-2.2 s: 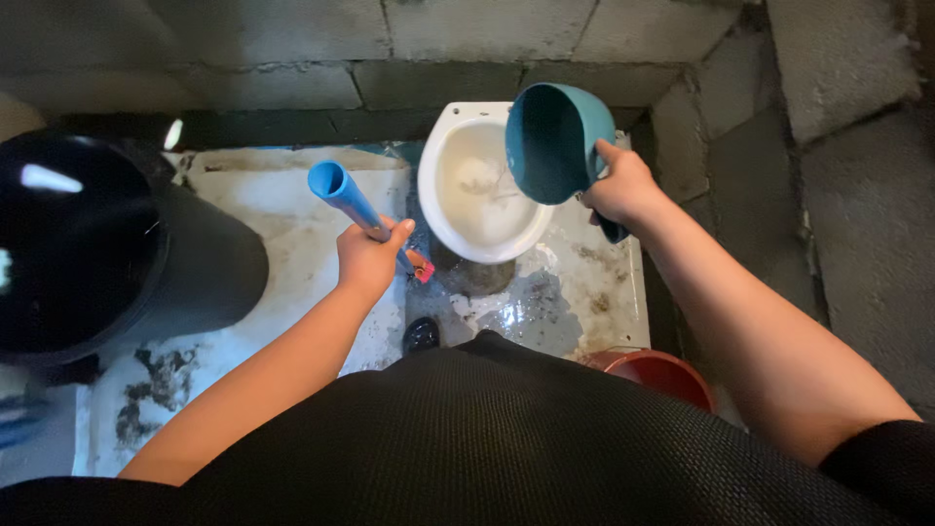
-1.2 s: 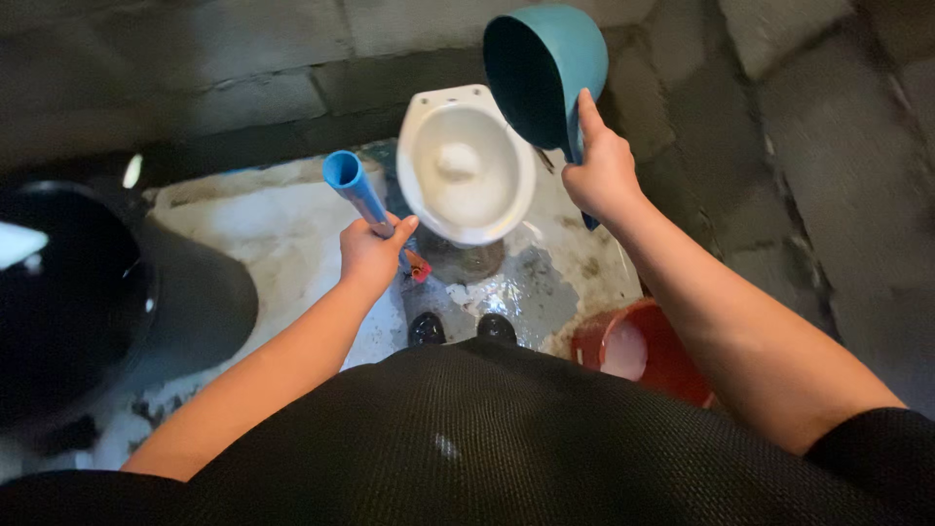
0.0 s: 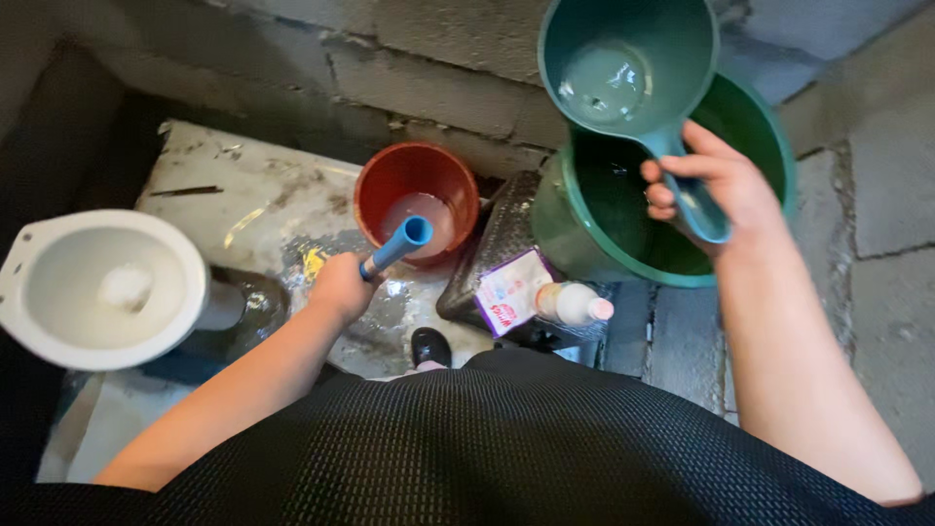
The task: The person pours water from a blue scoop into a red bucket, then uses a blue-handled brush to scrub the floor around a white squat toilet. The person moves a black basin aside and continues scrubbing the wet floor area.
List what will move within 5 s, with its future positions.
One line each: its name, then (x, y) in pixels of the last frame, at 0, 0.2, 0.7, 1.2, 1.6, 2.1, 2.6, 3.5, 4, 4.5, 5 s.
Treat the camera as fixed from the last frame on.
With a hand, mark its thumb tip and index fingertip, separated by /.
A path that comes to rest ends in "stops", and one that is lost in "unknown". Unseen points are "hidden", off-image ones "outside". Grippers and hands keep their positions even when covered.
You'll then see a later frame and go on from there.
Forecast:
teal plastic water scoop: (634, 76) (690, 120) (634, 182) (618, 187) (675, 132) (516, 80) (324, 11) (658, 145) (558, 184) (558, 184) hidden
blue-handled scrub brush: (365, 270) (380, 265) (364, 287) (377, 271) (397, 250) (355, 250) (296, 280) (336, 282) (355, 282) (307, 271) (287, 225)
left hand: (381, 279)/(373, 275) (397, 274)/(390, 269) (379, 300)/(375, 294) (393, 283)/(391, 273) (413, 263)/(405, 258) (378, 255)/(371, 247) (312, 286)/(308, 271) (339, 289)/(341, 282) (347, 291)/(356, 280) (326, 280)/(293, 256) (272, 273)/(275, 237)
right hand: (670, 160)/(652, 120) (710, 193)/(708, 148) (622, 225)/(623, 221) (658, 213)/(643, 219) (758, 205)/(714, 184) (607, 148)/(571, 120) (384, 65)/(392, 36) (690, 137)/(685, 138) (402, 168)/(398, 181) (329, 285)/(316, 269) (325, 253)/(329, 258)

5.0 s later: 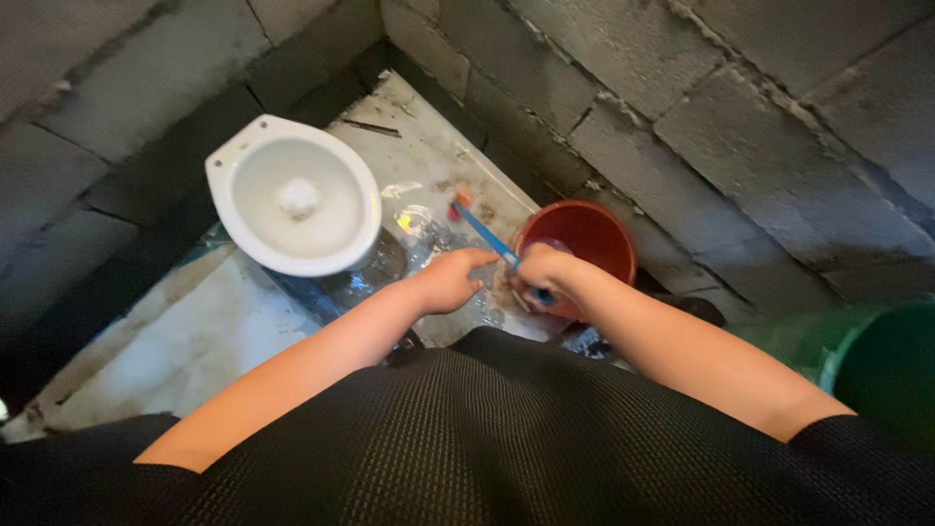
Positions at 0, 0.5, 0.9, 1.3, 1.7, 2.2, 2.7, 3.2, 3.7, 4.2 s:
blue-handled scrub brush: (497, 244) (485, 215) (487, 168) (520, 174) (529, 172) (481, 139) (420, 80) (451, 93) (464, 118) (442, 66)
left hand: (478, 287)/(495, 257) (465, 248)/(477, 215) (480, 205)/(486, 172) (547, 193)/(555, 164) (578, 201)/(590, 172) (526, 173)/(528, 132) (452, 121)/(456, 69) (477, 128)/(498, 84) (499, 144)/(521, 106) (467, 103)/(461, 97)
right hand: (515, 286)/(514, 290) (526, 256)/(529, 262) (533, 204)/(531, 201) (577, 220)/(576, 213) (579, 215)/(582, 207) (534, 189)/(528, 177) (450, 115)/(464, 121) (498, 129)/(489, 130) (508, 161)/(513, 155) (468, 93)/(477, 102)

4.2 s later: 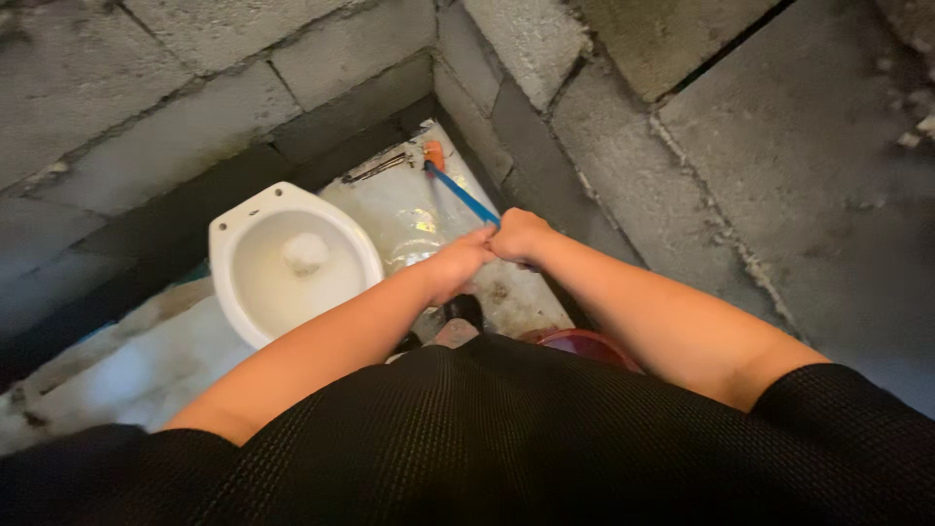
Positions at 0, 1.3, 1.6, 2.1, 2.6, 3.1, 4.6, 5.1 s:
blue-handled scrub brush: (473, 205) (460, 201) (448, 197) (485, 194) (435, 220) (484, 185) (487, 284) (447, 342)
left hand: (490, 256)/(488, 235) (490, 227)/(499, 226) (481, 220)/(490, 219) (506, 224)/(518, 223) (467, 238)/(478, 237) (507, 216)/(520, 214) (514, 311)/(526, 311) (483, 364)/(495, 359)
right hand: (494, 245)/(503, 251) (500, 232)/(490, 226) (484, 231)/(479, 224) (519, 238)/(510, 232) (491, 248)/(469, 242) (511, 226)/(510, 214) (518, 344)/(505, 329) (468, 408)/(470, 385)

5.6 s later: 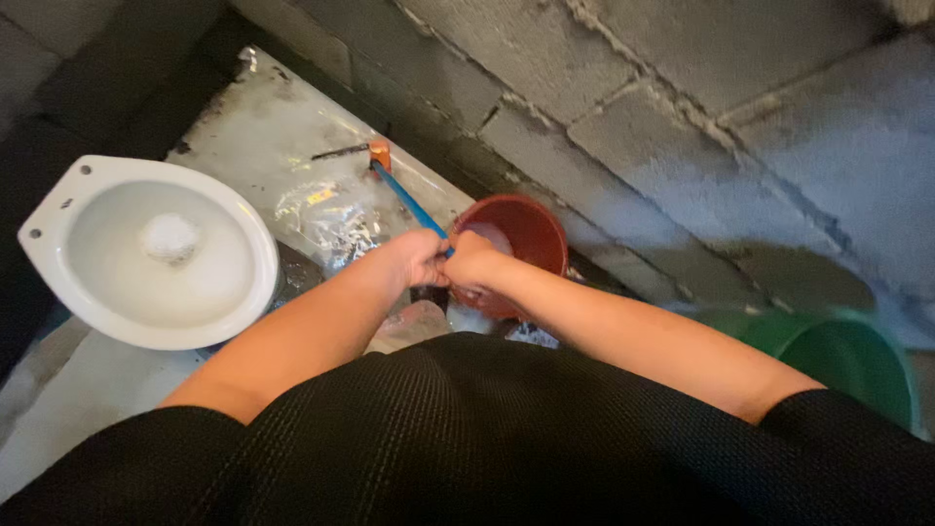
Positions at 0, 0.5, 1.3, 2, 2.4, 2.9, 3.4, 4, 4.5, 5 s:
blue-handled scrub brush: (418, 213) (356, 229) (439, 202) (389, 145) (431, 177) (403, 159) (404, 152) (450, 205) (436, 205) (459, 223)
left hand: (449, 241)/(463, 241) (401, 238)/(410, 235) (472, 230)/(485, 228) (418, 167)/(431, 163) (475, 199)/(485, 198) (442, 181)/(446, 177) (456, 148)/(457, 152) (505, 191)/(517, 226) (483, 208)/(487, 229) (509, 235)/(512, 260)
right hand: (444, 264)/(441, 253) (416, 263)/(396, 259) (475, 254)/(471, 239) (433, 176)/(416, 171) (488, 210)/(472, 198) (445, 197)/(439, 190) (459, 182)/(458, 190) (517, 238)/(509, 236) (486, 238)/(483, 245) (494, 251)/(500, 263)

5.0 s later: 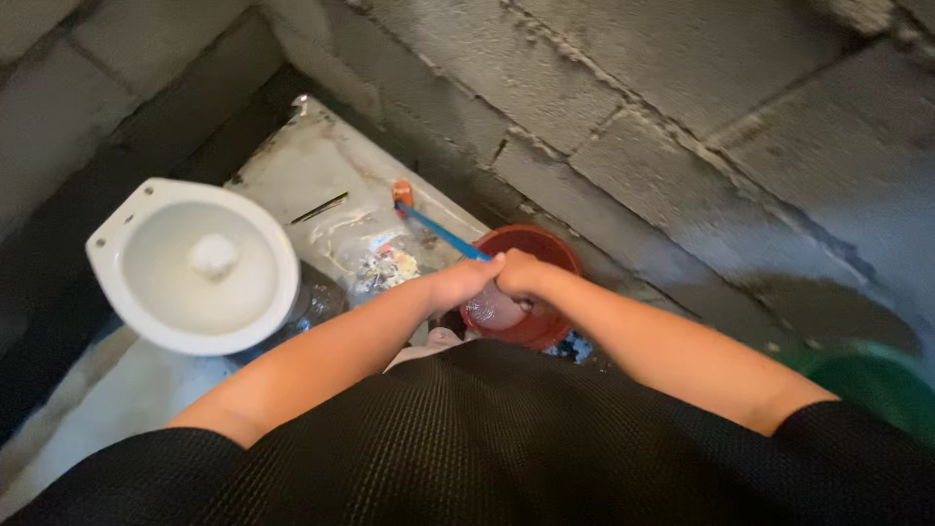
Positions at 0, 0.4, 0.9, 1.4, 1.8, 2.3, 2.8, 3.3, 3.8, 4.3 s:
blue-handled scrub brush: (459, 244) (470, 304) (448, 280) (464, 308) (467, 341) (447, 292) (473, 329) (442, 313) (389, 296) (419, 308)
left hand: (504, 256)/(511, 283) (534, 330)/(532, 350) (481, 301)/(486, 331) (510, 334)/(508, 361) (533, 372)/(523, 397) (479, 314)/(490, 339) (523, 365)/(510, 392) (469, 334)/(461, 358) (436, 309)/(432, 337) (466, 327)/(465, 342)
right hand: (494, 274)/(500, 287) (509, 349)/(510, 360) (462, 320)/(466, 325) (503, 365)/(499, 367) (522, 404)/(514, 395) (462, 333)/(461, 339) (490, 385)/(490, 391) (435, 351)/(438, 356) (420, 331)/(431, 338) (446, 352)/(446, 354)

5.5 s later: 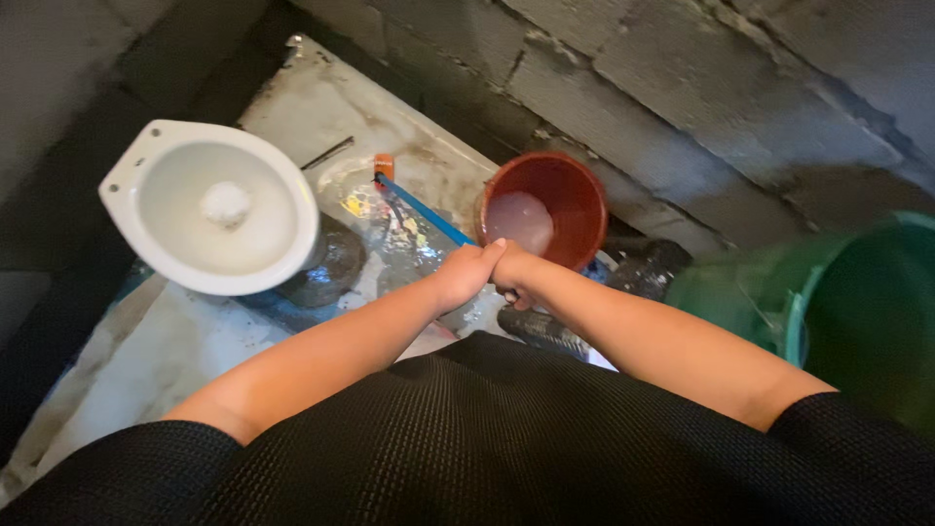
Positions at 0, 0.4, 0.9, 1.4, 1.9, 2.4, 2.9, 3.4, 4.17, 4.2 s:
blue-handled scrub brush: (446, 228) (500, 260) (463, 297) (500, 268) (461, 284) (469, 271) (409, 262) (388, 224) (504, 312) (508, 316)
left hand: (501, 242)/(491, 271) (550, 281)/(532, 308) (518, 301)/(509, 321) (526, 288)/(535, 317) (519, 289)/(518, 311) (502, 290)/(514, 309) (452, 268)/(462, 281) (424, 231)/(436, 236) (562, 323)/(562, 333) (568, 327)/(567, 338)
right hand: (475, 266)/(479, 278) (518, 305)/(518, 314) (496, 321)/(495, 326) (504, 310)/(506, 317) (498, 310)/(505, 321) (483, 312)/(494, 323) (447, 289)/(466, 298) (418, 248)/(427, 251) (553, 352)/(554, 349) (562, 356)/(562, 356)

